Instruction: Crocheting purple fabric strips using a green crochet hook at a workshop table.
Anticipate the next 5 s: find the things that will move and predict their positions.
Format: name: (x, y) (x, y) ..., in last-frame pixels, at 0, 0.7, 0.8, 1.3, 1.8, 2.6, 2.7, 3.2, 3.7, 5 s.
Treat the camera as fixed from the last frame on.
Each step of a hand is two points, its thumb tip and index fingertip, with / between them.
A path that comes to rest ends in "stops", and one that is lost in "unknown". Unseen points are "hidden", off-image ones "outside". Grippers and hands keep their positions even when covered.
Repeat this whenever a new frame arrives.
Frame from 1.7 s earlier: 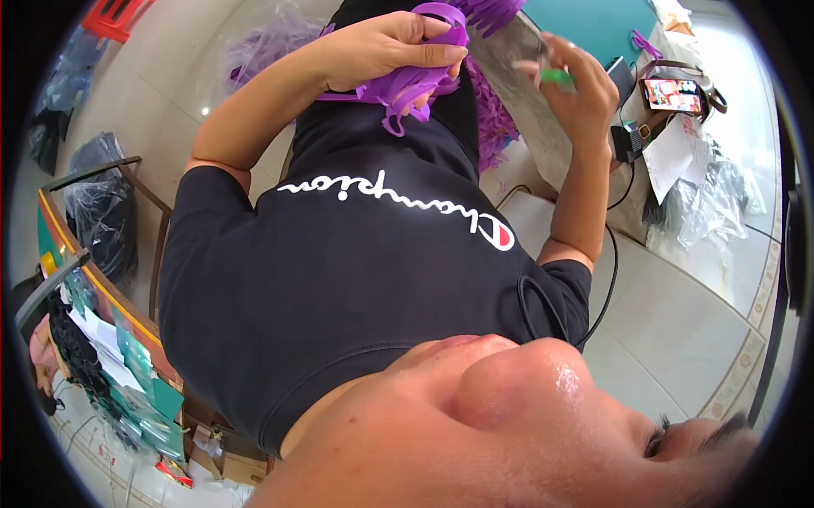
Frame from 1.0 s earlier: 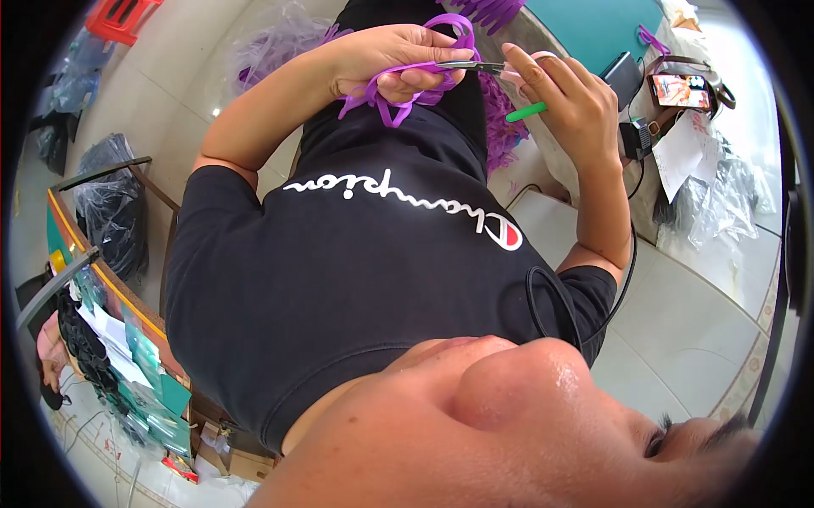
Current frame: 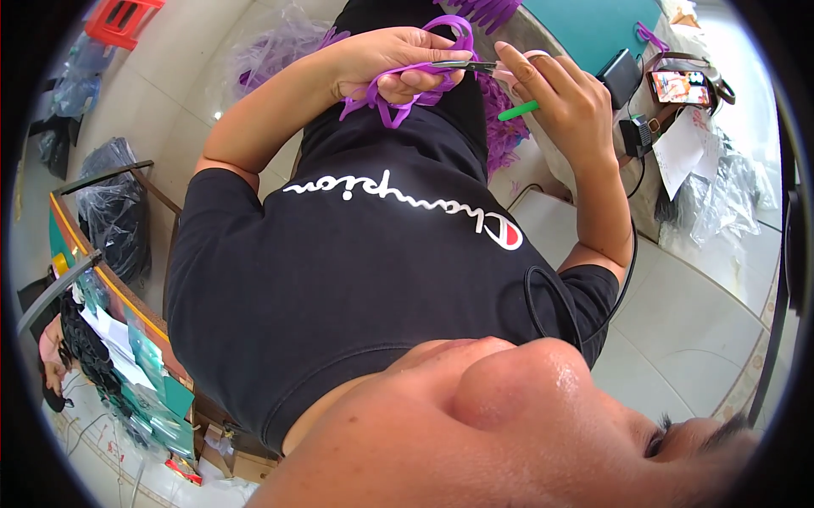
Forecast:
bunch of purple fabric strips: (404, 80) (406, 79) (407, 75) (403, 72) (381, 61) (397, 82) (398, 83) (400, 87) (398, 84) (402, 79)
pink-handled scissors: (492, 67) (495, 57) (526, 49) (496, 50) (504, 71) (487, 41) (486, 42) (479, 44) (496, 42) (565, 20)
green crochet hook: (519, 110) (516, 96) (547, 90) (504, 64) (511, 77) (499, 64) (498, 65) (490, 67) (506, 66) (563, 38)
left hand: (460, 52)/(461, 81) (461, 41)/(458, 64) (459, 29)/(452, 48) (452, 0)/(442, 8) outside (452, 23)/(448, 48) (451, 24)/(448, 50) (452, 32)/(450, 59) (452, 27)/(446, 51) (454, 18)/(448, 32)
right hand: (510, 79)/(499, 45) (512, 70)/(502, 40) (520, 63)/(520, 36) (455, 48)/(474, 44) (495, 74)/(499, 65) (506, 40)/(491, 15) (505, 41)/(490, 15) (500, 42)/(485, 15) (509, 38)/(503, 18) (541, 20)/(564, 11)

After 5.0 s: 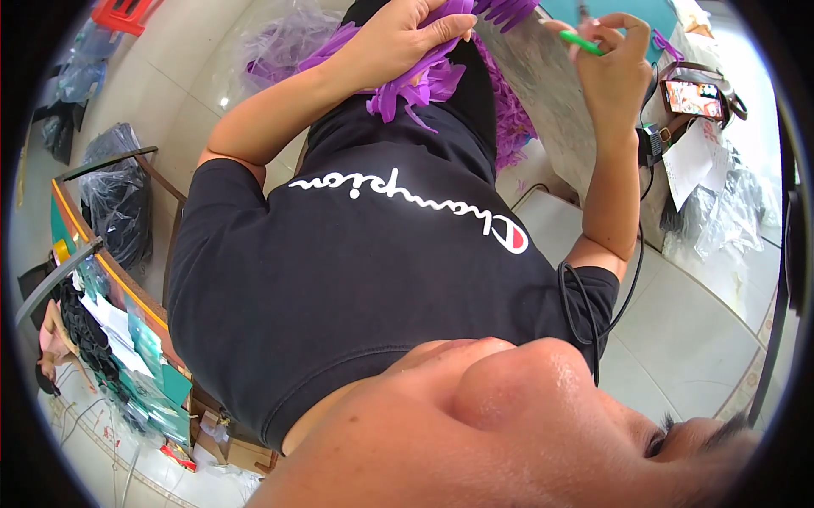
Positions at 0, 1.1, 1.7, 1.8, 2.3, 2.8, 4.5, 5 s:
bunch of purple fabric strips: (417, 76) (433, 68) (431, 64) (430, 63) (430, 68) (433, 69) (334, 33) (368, 21)
pink-handled scissors: (584, 25) (550, 77) (474, 102) (474, 101) (474, 98) (476, 102) (540, 137) (537, 27)
green crochet hook: (581, 43) (568, 63) (493, 107) (493, 105) (490, 100) (496, 107) (543, 139) (541, 46)
left hand: (473, 17)/(466, 30) (471, 36)/(461, 3) (453, 24)/outside (456, 22)/outside (461, 19)/outside (466, 24)/outside unknown
right hand: (560, 24)/(583, 16) (549, 67)/(533, 51) (465, 121)/(450, 105) (470, 121)/(451, 106) (466, 115)/(450, 98) (468, 119)/(454, 103) (541, 141)/(546, 137) (534, 38)/(541, 31)

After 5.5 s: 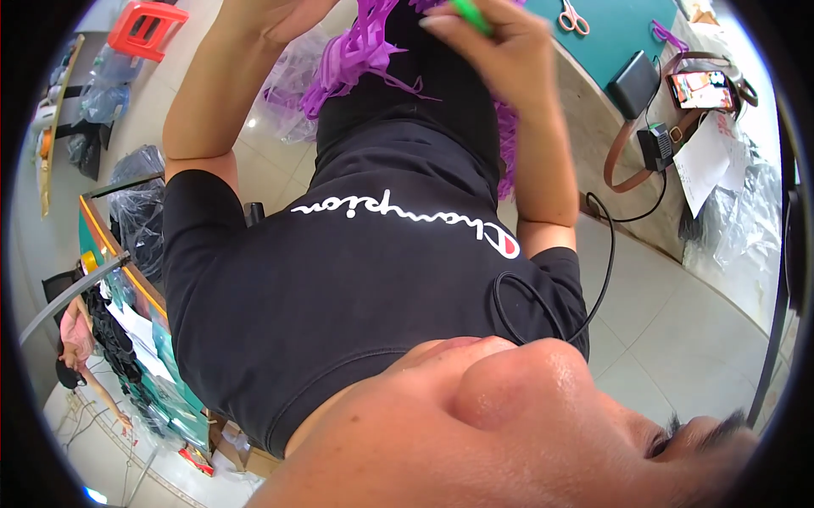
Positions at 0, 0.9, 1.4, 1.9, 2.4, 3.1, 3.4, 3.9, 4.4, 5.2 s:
bunch of purple fabric strips: (356, 51) (359, 41) (365, 45) (381, 64) (360, 93) (376, 110) (401, 120) (405, 120) (427, 107) (490, 128)
green crochet hook: (471, 15) (428, 36) (508, 103) (498, 82) (444, 23) (431, 51) (450, 107) (437, 131) (438, 26) hidden
right hand: (466, 13)/(470, 6) (402, 49)/(418, 37) (494, 104)/(505, 102) (482, 87)/(489, 82) (452, 37)/(444, 40) (424, 68)/(431, 71) (436, 124)/(444, 122) (431, 148)/(439, 138) (432, 33)/(440, 32) (531, 94)/(534, 81)

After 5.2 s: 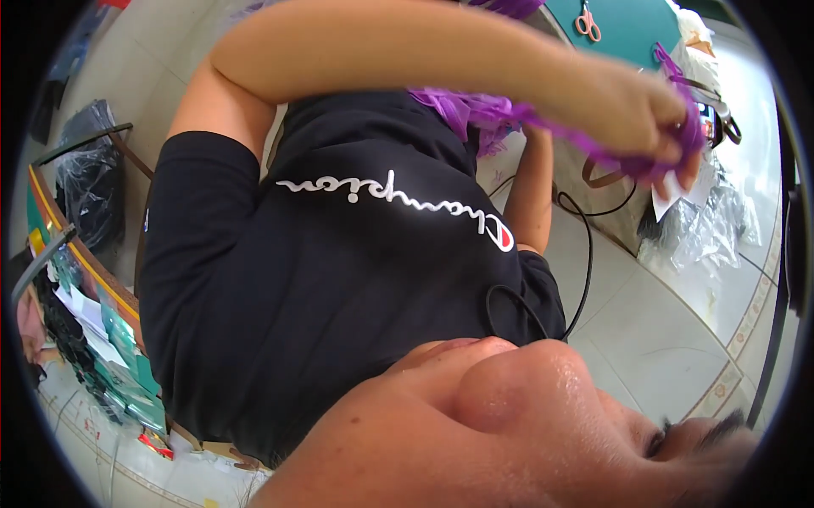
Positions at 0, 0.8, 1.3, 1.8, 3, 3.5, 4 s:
bunch of purple fabric strips: (490, 112) (433, 60) (485, 112) (460, 71) (457, 104) (450, 90) (444, 89)
green crochet hook: hidden (536, 82) (555, 88) (503, 56) (489, 75) (476, 70) (479, 73)
right hand: (525, 84)/(532, 73) (505, 81)/(498, 70) (536, 92)/(545, 71) (485, 53)/(471, 53) (461, 70)/(465, 74) (442, 84)/(444, 79) (455, 87)/(454, 86)

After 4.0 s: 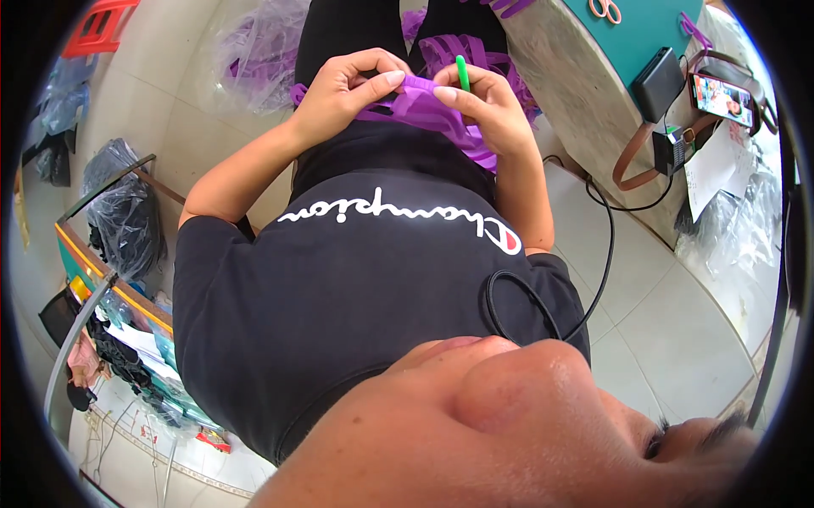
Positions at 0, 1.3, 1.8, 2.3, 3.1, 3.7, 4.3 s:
bunch of purple fabric strips: (426, 102) (432, 86) (452, 107) (447, 104) (422, 77) (423, 77) (433, 77)
green crochet hook: (463, 74) (508, 26) (670, 76) (734, 122) (497, 113) (487, 116) (506, 84)
left hand: (399, 74)/(399, 85) (410, 61)/(421, 62) (413, 73)/(426, 69) (413, 72)/(424, 71) (417, 59)/(428, 49) (418, 57)/(424, 51) (411, 58)/(421, 56)
right hand: (437, 98)/(439, 93) (484, 23)/(482, 21) (711, 109)/(723, 101) (736, 122)/(740, 121) (454, 78)/(462, 71) (446, 77)/(455, 72) (472, 54)/(478, 55)

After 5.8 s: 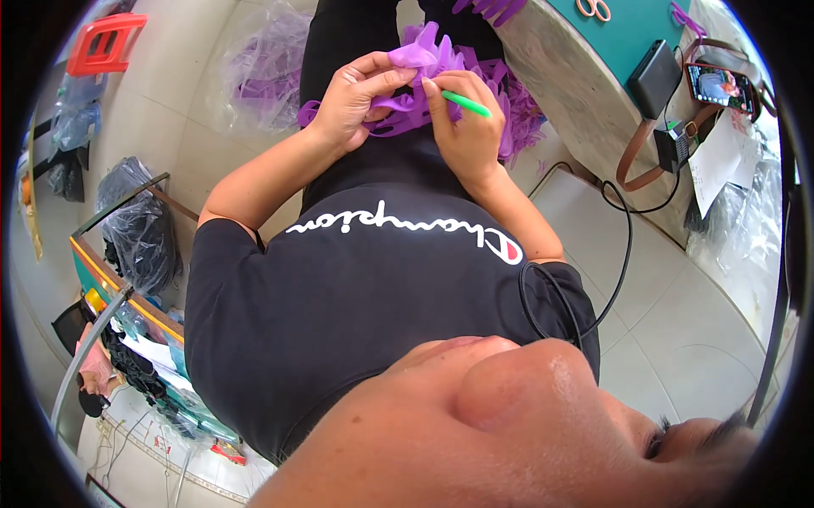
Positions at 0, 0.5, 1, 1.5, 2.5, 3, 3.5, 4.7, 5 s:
bunch of purple fabric strips: (417, 83) (420, 91) (436, 87) (447, 99) (415, 80) (419, 97) (432, 94) (452, 99) (451, 95)
green crochet hook: (462, 102) (473, 109) (501, 92) (507, 99) (480, 112) (465, 92) (497, 103) (512, 98) (508, 102)
left hand: (405, 73)/(408, 63) (412, 79)/(415, 70) (382, 88)/(413, 96) (418, 91)/(422, 77) (395, 54)/(407, 45) (410, 81)/(421, 81) (400, 58)/(413, 86) (433, 111)/(431, 100) (436, 80)/(446, 81)
right hand: (432, 83)/(439, 81) (423, 82)/(461, 90) (475, 57)/(494, 77) (469, 64)/(488, 81) (436, 90)/(455, 92) (434, 73)/(438, 63) (457, 73)/(467, 67) (467, 70)/(475, 61) (463, 75)/(473, 65)

